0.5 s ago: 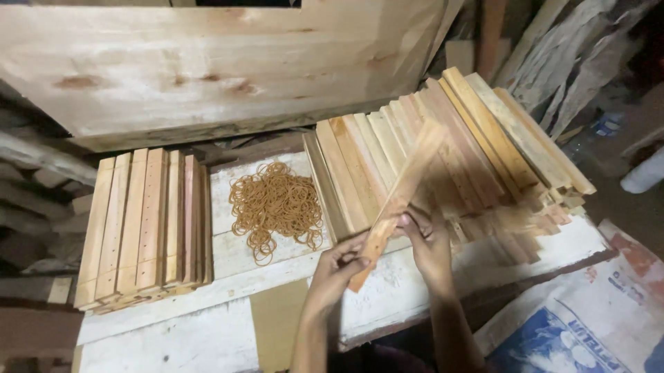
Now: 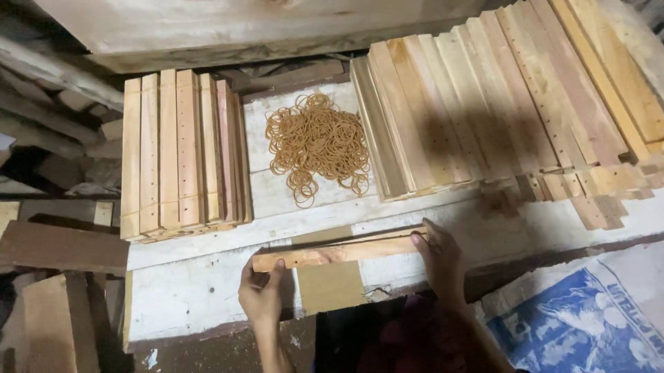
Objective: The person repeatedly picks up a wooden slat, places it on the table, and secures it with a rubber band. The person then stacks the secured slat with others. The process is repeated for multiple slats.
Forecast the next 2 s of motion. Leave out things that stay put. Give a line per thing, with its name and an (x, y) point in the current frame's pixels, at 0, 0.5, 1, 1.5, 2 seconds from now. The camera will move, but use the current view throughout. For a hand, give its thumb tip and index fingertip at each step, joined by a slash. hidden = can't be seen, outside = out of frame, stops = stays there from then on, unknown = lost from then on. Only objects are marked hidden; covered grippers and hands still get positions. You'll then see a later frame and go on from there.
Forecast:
left hand: (282, 264)/(261, 255) (289, 267)/(255, 249) (275, 274)/(266, 250) (274, 278)/(267, 255) (301, 284)/(261, 244)
right hand: (415, 240)/(426, 223) (413, 253)/(417, 224) (426, 249)/(422, 226) (421, 253)/(417, 229) (316, 205)/(314, 204)

